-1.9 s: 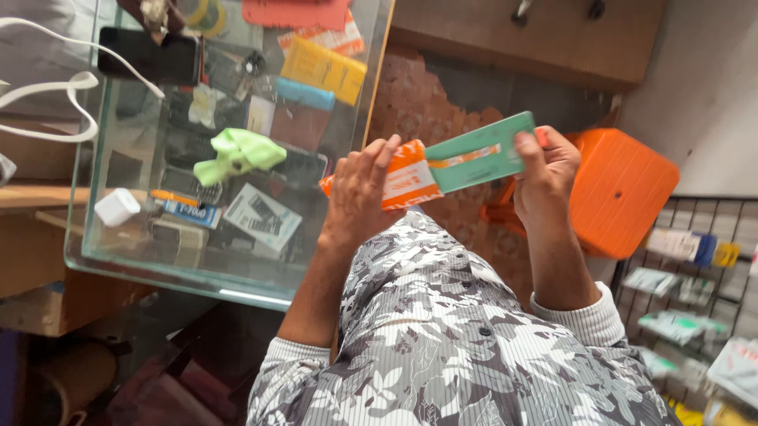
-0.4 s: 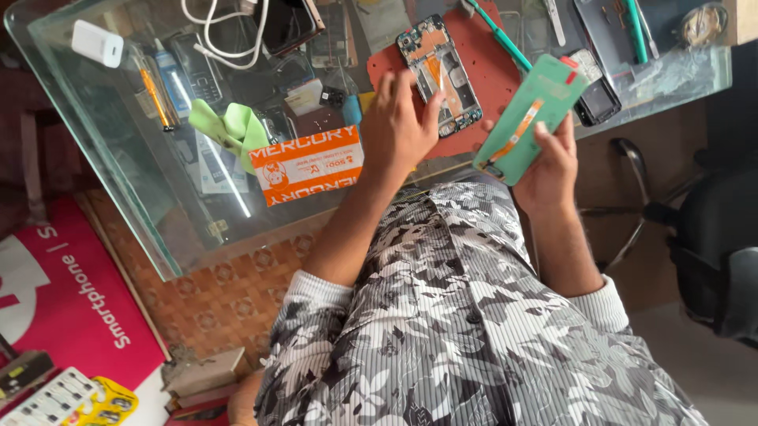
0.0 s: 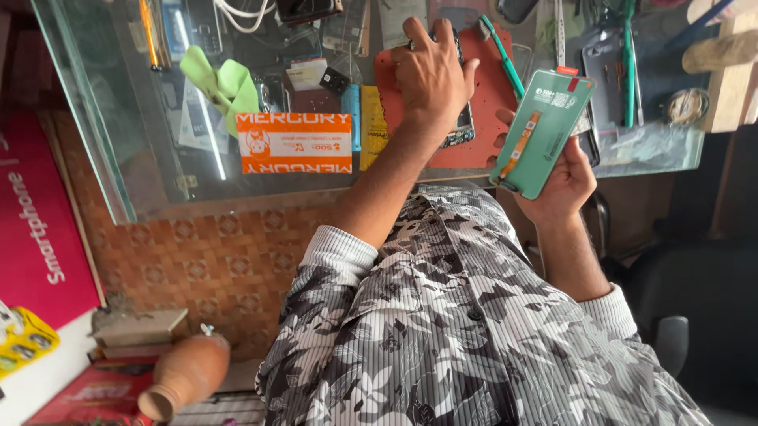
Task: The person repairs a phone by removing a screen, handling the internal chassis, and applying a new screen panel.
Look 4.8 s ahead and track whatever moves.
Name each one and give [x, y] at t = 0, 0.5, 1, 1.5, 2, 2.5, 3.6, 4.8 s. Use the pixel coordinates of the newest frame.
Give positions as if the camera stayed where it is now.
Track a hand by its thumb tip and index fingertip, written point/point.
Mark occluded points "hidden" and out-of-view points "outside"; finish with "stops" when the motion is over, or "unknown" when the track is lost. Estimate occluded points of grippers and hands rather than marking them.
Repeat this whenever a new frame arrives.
green-backed replacement screen panel: [541, 133] [542, 123] [485, 118] [453, 112] [424, 102] stops
open phone chassis: [443, 92] [406, 123] [356, 126] [391, 105] [408, 104] [422, 105] [432, 107] [417, 86]
left hand: [472, 62]/[432, 30] [394, 125]/[369, 64] [356, 100]/[332, 58] [359, 78]/[342, 43] [383, 83]/[364, 46] [407, 91]/[383, 46] [409, 94]/[388, 44] [395, 80]/[386, 55]
right hand: [579, 137]/[532, 104] [543, 147]/[553, 80] [561, 99]/[510, 82] [483, 105]/[490, 82] [477, 126]/[473, 120] [442, 122]/[452, 119] [441, 115]/[434, 101] [477, 136]/[478, 133]

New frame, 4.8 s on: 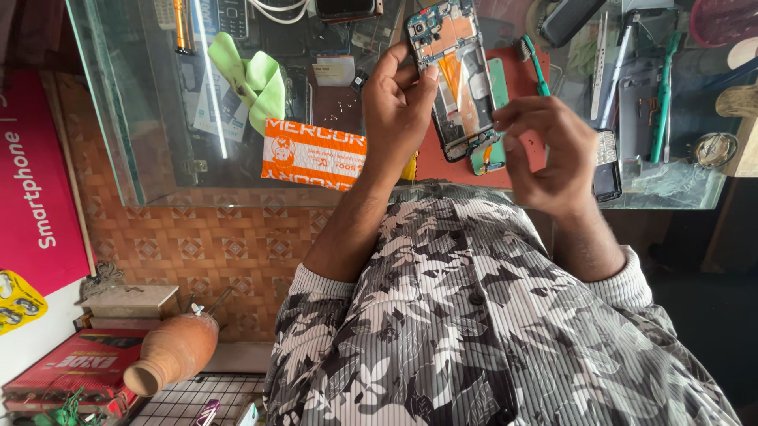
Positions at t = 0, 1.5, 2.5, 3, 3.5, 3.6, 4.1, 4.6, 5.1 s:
open phone chassis: [454, 80] [405, 125] [397, 141] stops
white charger adapter: hidden hidden hidden hidden outside outside [284, 11] [293, 18] [285, 16]
white USB cable: [280, 11] [280, 11] [280, 11] [244, 0] outside outside outside outside outside
left hand: [433, 71]/[426, 45] [417, 113]/[393, 59] outside outside [318, 7]/outside [308, 23]/outside [312, 34]/outside [327, 39]/outside [313, 39]/outside
right hand: [514, 137]/[518, 133] [481, 141]/[519, 111] outside unknown

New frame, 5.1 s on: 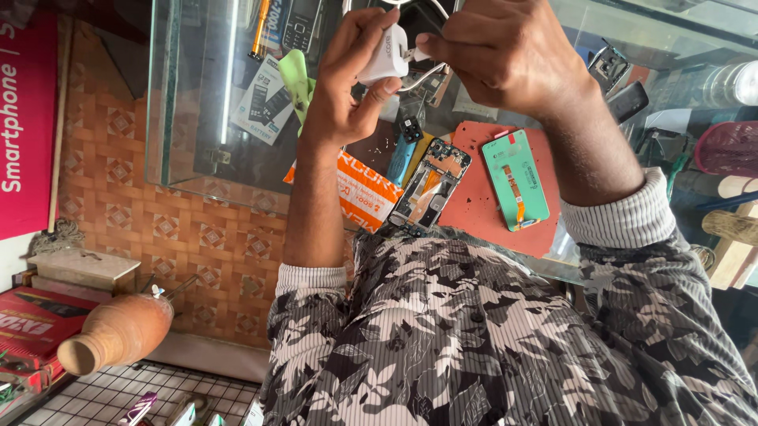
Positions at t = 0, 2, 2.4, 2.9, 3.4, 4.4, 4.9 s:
green-backed replacement screen panel: [515, 180] [518, 167] [518, 169] [616, 151] [594, 194] [597, 191] [612, 188]
open phone chassis: [431, 185] [431, 185] [440, 166] [445, 161] [460, 172] [474, 178] [474, 179]
white USB cable: [422, 54] [400, 55] stops
left hand: [402, 80]/[395, 13] [419, 60]/[396, 49] [465, 181]/[439, 132] [447, 174]/[426, 98] [440, 194]/[429, 101] [467, 209]/[464, 121] [462, 207]/[461, 118]
right hand: [458, 55]/[435, 45] [503, 208]/[548, 175] [519, 187]/[534, 175] [635, 192]/[590, 142] [553, 248]/[600, 176] [565, 248]/[621, 170] [573, 245]/[645, 159]

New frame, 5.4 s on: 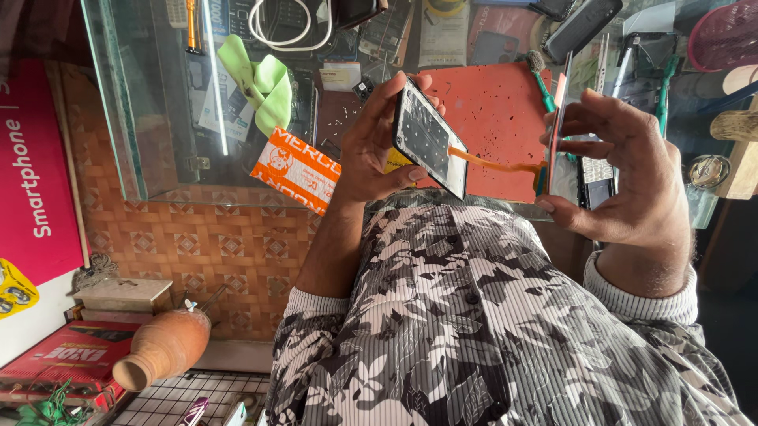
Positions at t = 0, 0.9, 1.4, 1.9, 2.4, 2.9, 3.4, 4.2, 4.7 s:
green-backed replacement screen panel: [554, 130] [461, 135] [458, 130] [449, 130] [428, 120] [440, 123] [440, 122] [441, 119] [454, 118]
open phone chassis: [430, 138] [440, 137] [440, 132] [438, 136] [425, 125] [437, 128] [437, 127] [435, 125] [445, 126]
left hand: [427, 171]/[399, 78] [447, 170]/[423, 78] [451, 173]/[430, 80] [436, 155]/[415, 67] [387, 99]/[390, 47] [387, 96]/[406, 56] [387, 91]/[402, 54] [426, 114]/[379, 44] [447, 165]/[424, 73]
right hand: [544, 203]/[594, 90] [460, 190]/[471, 112] [456, 196]/[467, 121] [455, 211]/[456, 119] [466, 183]/[475, 158] [471, 185]/[490, 154] [485, 159]/[502, 158] [477, 166]/[476, 142] [471, 184]/[462, 154]

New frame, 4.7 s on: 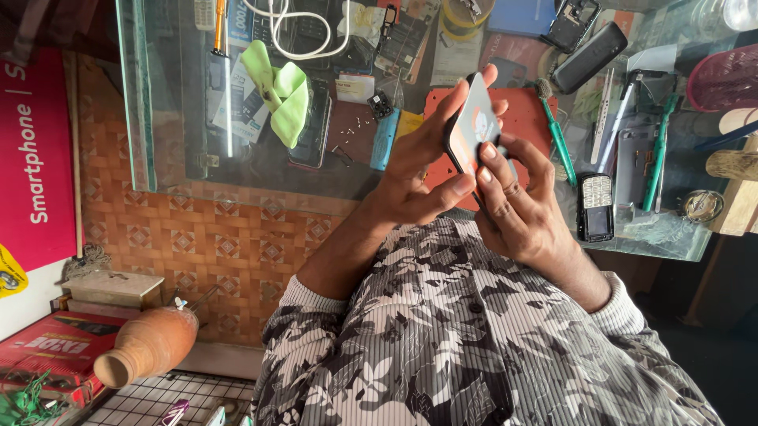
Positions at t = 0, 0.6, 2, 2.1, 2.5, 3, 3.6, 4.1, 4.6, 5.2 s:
green-backed replacement screen panel: [476, 130] [469, 145] [491, 181] [492, 181] [486, 186] [492, 137] hidden hidden [532, 156] [537, 169]
open phone chassis: [469, 135] [466, 142] [492, 176] [492, 176] [486, 181] [485, 136] [471, 143] [496, 160] [528, 164] [533, 177]
left hand: [468, 173]/[455, 84] [438, 146]/[459, 108] [492, 179]/[505, 148] [492, 179]/[505, 150] [486, 174]/[493, 162] [502, 186]/[473, 93] [461, 147]/[482, 101] [481, 164]/[485, 121] [497, 190]/[513, 147] [494, 197]/[526, 155]
right hand: [484, 196]/[480, 165] [455, 209]/[482, 172] [515, 174]/[529, 166] [518, 173]/[529, 166] [522, 169]/[532, 157] [525, 141]/[526, 135] [524, 156]/[550, 133] [490, 149]/[500, 141] [518, 183]/[550, 132] [527, 196]/[559, 146]

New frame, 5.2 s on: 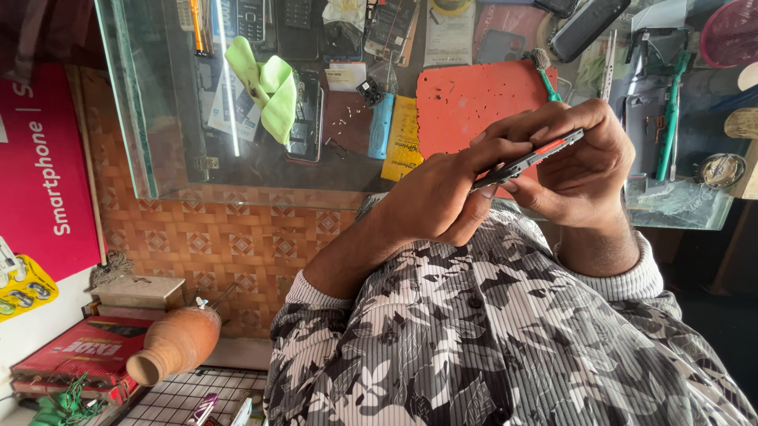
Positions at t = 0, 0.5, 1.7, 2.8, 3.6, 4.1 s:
open phone chassis: [526, 162] [528, 158] [462, 122] [359, 165] [99, 223] outside
left hand: [488, 185]/[516, 140] [489, 187]/[515, 137] [450, 124]/[450, 82] [368, 166]/[341, 132] [97, 219]/[79, 195] outside
right hand: [520, 183]/[551, 128] [504, 177]/[548, 125] [497, 155]/[486, 140] [393, 214]/[370, 156] [119, 243]/[101, 209] [27, 110]/[19, 57]

